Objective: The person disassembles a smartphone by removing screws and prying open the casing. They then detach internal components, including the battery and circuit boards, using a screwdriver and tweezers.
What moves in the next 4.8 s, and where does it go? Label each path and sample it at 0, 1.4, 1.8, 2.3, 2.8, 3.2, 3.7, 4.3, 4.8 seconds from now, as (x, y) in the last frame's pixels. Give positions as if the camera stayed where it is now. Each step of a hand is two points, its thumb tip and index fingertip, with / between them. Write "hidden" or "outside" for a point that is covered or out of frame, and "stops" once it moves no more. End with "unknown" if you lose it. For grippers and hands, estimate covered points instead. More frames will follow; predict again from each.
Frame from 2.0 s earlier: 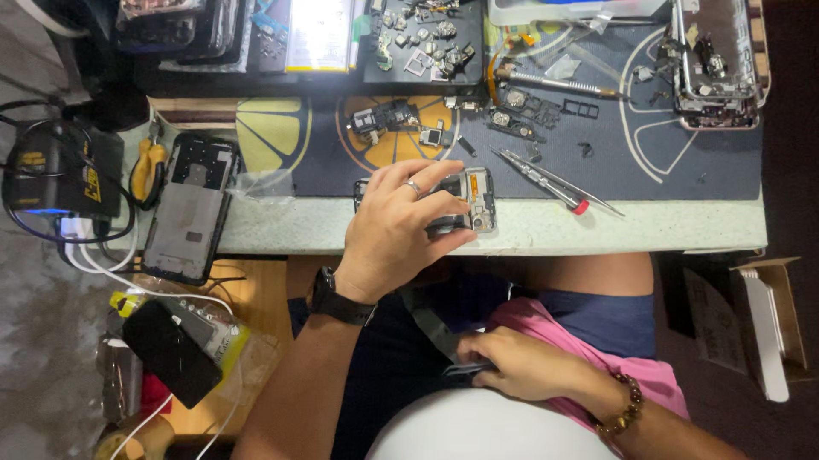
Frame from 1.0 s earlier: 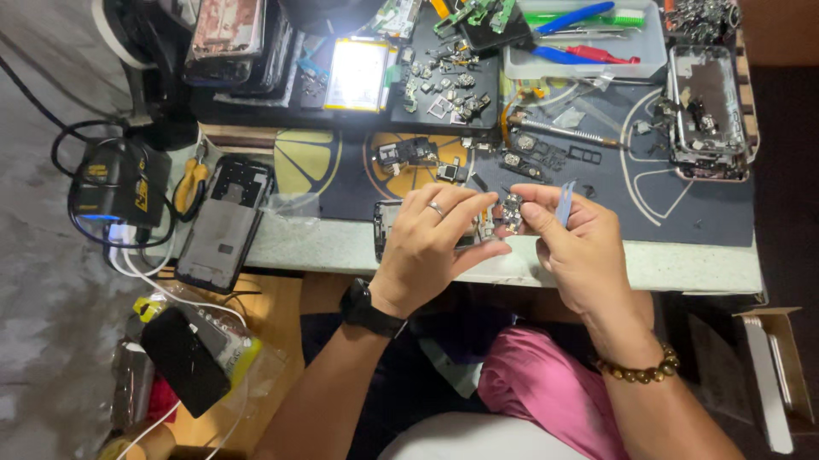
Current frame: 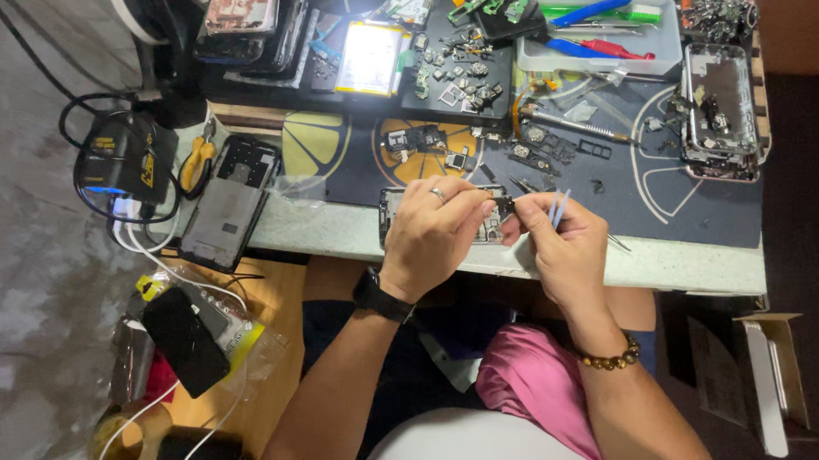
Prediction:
opened smartphone frame with orange flex cable: (442, 216) (442, 216) (442, 216) (442, 216) (442, 216) (441, 215) (444, 219) (456, 229) (467, 229)
light blue tweezers: (558, 211) (575, 214) (513, 73) (545, 140) (573, 185) (576, 180) (598, 192) stops
small circuit board: (503, 204) (513, 199) (481, 109) hidden hidden hidden hidden hidden hidden
left hand: (490, 210)/(488, 197) (487, 216)/(481, 215) (474, 216)/(483, 199) (445, 197)/(457, 170) (403, 163)/(399, 145) (395, 215)/(402, 197) (442, 261)/(418, 180) (440, 258)/(432, 204) (448, 265)/(444, 195)
right hand: (524, 204)/(515, 205) (529, 203)/(529, 195) (475, 78)/(478, 71) (538, 156)/(546, 136) (590, 198)/(589, 190) (588, 200)/(591, 193) (486, 241)/(495, 220) (581, 219)/(581, 204) (614, 138)/(608, 130)

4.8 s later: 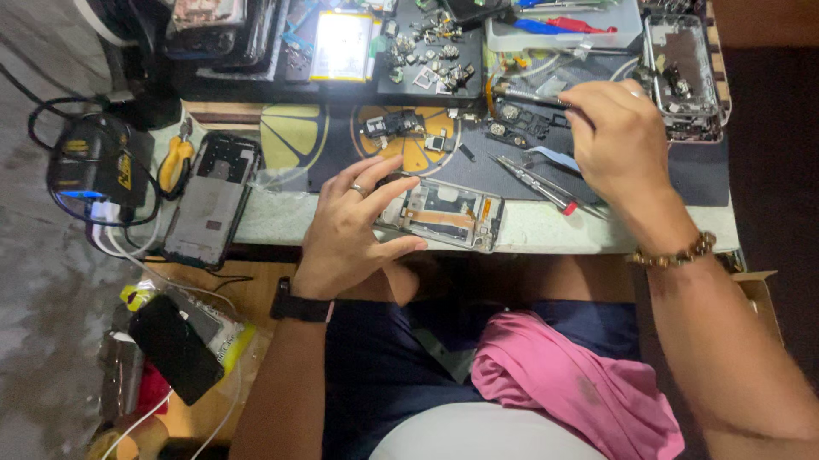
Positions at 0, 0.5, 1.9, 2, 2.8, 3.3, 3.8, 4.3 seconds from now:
silver metal craft knife: (550, 102) (568, 97) (494, 219) (510, 216) (509, 223) (512, 219) (520, 214) (518, 215)
left hand: (425, 249)/(415, 180) (420, 239)/(411, 179) (399, 226)/(399, 194) (399, 222)/(400, 203) (406, 232)/(421, 221) (416, 228)/(414, 237) (423, 226)/(418, 228) (417, 242)/(414, 240)
right hand: (573, 116)/(567, 108) (583, 115)/(582, 106) (489, 212)/(490, 210) (498, 209)/(499, 209) (492, 217)/(491, 218) (494, 219)/(491, 217) (498, 211)/(499, 215) (497, 210)/(499, 215)

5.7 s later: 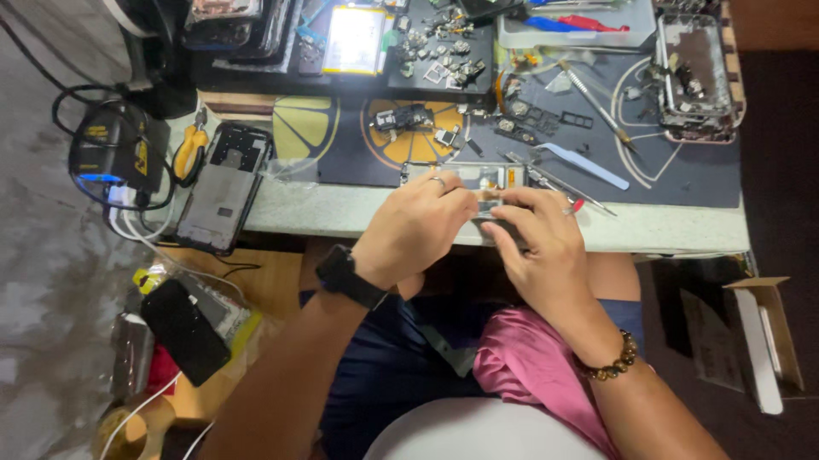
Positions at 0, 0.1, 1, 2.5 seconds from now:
left hand: (467, 216)/(468, 212) (475, 213)/(476, 208) (491, 216)/(494, 196) (491, 218)/(482, 213)
right hand: (491, 227)/(497, 211) (493, 224)/(499, 205) (501, 220)/(516, 213) (500, 225)/(507, 214)

